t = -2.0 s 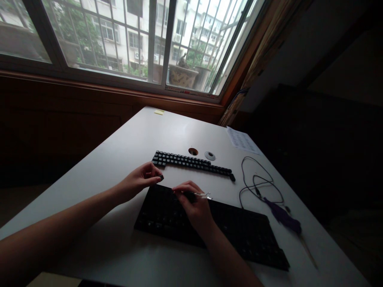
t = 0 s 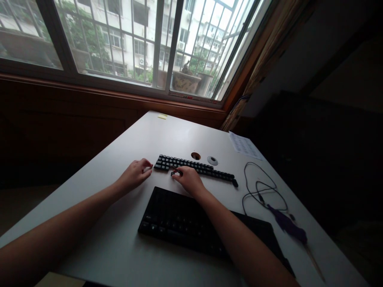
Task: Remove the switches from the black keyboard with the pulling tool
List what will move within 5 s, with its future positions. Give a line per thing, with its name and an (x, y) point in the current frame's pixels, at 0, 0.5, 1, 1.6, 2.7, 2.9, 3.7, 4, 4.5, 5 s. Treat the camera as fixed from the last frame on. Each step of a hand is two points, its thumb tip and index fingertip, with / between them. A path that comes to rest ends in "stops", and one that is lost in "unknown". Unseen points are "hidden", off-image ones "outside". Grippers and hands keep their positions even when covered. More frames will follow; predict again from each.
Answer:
wire keycap puller with black handle: (180, 173) (180, 172) (181, 179) (178, 177) (177, 177) (177, 177) (195, 169) (201, 183) (200, 196) (193, 201)
left hand: (152, 170)/(152, 167) (152, 172)/(153, 169) (153, 172)/(153, 169) (152, 172)/(153, 169) (152, 173)/(153, 170) (152, 173)/(153, 170) (151, 172)/(152, 169) (153, 171)/(154, 171) (155, 173)/(157, 174) (156, 178)/(159, 179)
right hand: (174, 176)/(174, 173) (173, 174)/(174, 169) (179, 180)/(173, 171) (177, 178)/(172, 169) (177, 178)/(171, 168) (177, 178)/(171, 169) (190, 169)/(188, 171) (199, 181)/(195, 184) (200, 192)/(190, 196) (189, 198)/(184, 202)

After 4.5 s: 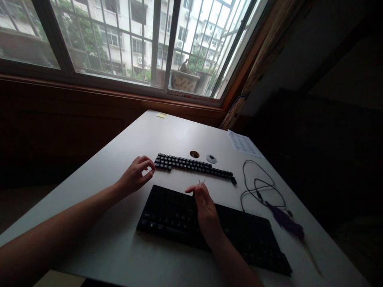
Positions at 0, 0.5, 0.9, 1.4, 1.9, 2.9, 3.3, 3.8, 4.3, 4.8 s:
wire keycap puller with black handle: (198, 194) (191, 198) (184, 201) (180, 207) (187, 203) (185, 203) (194, 196) stops
left hand: (153, 171)/(155, 172) (155, 176)/(157, 177) (156, 178)/(157, 180) (158, 179)/(158, 181) (158, 183)/(160, 185) (162, 212)/(171, 213) (166, 208)/(171, 205) (173, 208)/(175, 199) (171, 203)/(175, 201) (172, 201)/(173, 199)
right hand: (198, 189)/(188, 194) (187, 195)/(182, 200) (177, 203)/(179, 209) (174, 208)/(179, 215) (180, 203)/(182, 210) (180, 200)/(181, 209) (184, 195)/(184, 202) (184, 196)/(184, 199) (183, 198)/(183, 198) (185, 195)/(183, 199)

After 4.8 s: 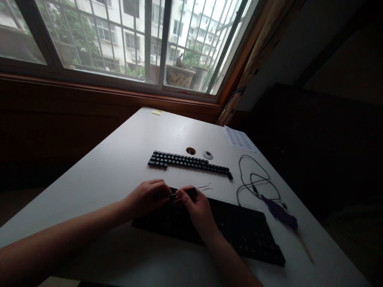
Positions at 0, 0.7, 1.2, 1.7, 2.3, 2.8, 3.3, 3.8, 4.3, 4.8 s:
wire keycap puller with black handle: (190, 192) (189, 193) (191, 193) (190, 193) (191, 193) (195, 196) (190, 194) (181, 188) (183, 173) (179, 167)
black keycap: (170, 197) (170, 197) (170, 197) (169, 197) (168, 196) (164, 184) (165, 187) (163, 184) (170, 170) (174, 169)
left hand: (167, 198)/(169, 197) (166, 197)/(168, 198) (165, 198)/(166, 198) (165, 196)/(167, 198) (165, 197)/(167, 200) (162, 187)/(160, 185) (162, 190)/(160, 187) (161, 187)/(159, 184) (157, 175)/(157, 171) (145, 161)/(146, 159)
right hand: (180, 192)/(179, 195) (178, 193)/(178, 196) (180, 194)/(178, 197) (179, 194)/(178, 196) (180, 192)/(179, 195) (184, 192)/(182, 197) (179, 191)/(176, 188) (167, 188)/(165, 184) (173, 175)/(172, 171) (176, 171)/(175, 170)

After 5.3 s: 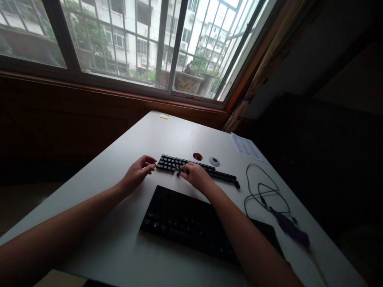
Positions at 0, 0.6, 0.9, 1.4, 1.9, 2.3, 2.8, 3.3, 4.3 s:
wire keycap puller with black handle: (186, 171) (186, 182) (187, 183) (188, 182) (187, 181) (187, 180) (187, 180) (187, 182) (181, 177)
right hand: (182, 174)/(181, 170) (185, 180)/(177, 172) (187, 181)/(179, 174) (188, 183)/(180, 175) (185, 180)/(182, 176) (185, 179)/(183, 176) (184, 180)/(183, 175) (184, 180)/(181, 175) (183, 176)/(178, 173)

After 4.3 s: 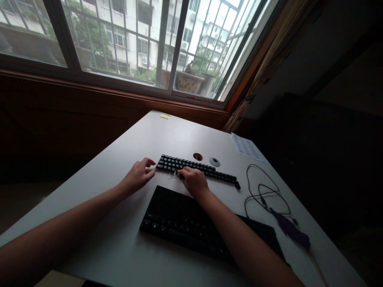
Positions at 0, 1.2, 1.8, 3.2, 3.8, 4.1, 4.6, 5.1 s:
wire keycap puller with black handle: (181, 177) (183, 174) (242, 208) (213, 214) (195, 214) stops
left hand: (154, 171)/(155, 166) (155, 171)/(155, 166) (157, 175)/(155, 176) (163, 186)/(163, 188) unknown
right hand: (183, 177)/(178, 173) (181, 173)/(179, 169) (232, 202)/(233, 208) (203, 213)/(206, 215) (187, 214)/(187, 218) stops

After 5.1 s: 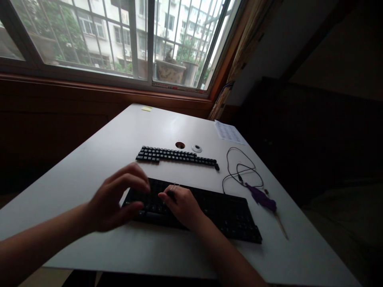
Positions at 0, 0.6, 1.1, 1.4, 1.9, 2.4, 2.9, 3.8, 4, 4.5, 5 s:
wire keycap puller with black handle: (171, 194) (169, 192) (170, 193) (181, 184) (180, 185) (184, 184) (183, 185) (189, 181) (195, 179) (183, 191) (179, 194)
left hand: (143, 201)/(150, 186) (147, 201)/(156, 185) (146, 199)/(155, 186) (147, 199)/(156, 187) (153, 188)/(157, 185) (165, 187)/(169, 180) (164, 187)/(166, 178) (165, 191)/(165, 183) (163, 185)/(164, 179) stops
right hand: (161, 196)/(163, 199) (159, 198)/(163, 200) (159, 199)/(164, 202) (167, 187)/(172, 195) (168, 188)/(169, 190) (171, 186)/(170, 187) (170, 187)/(168, 186) (180, 180)/(176, 185) (187, 175)/(183, 181) (173, 187)/(171, 187) (167, 192)/(165, 186)

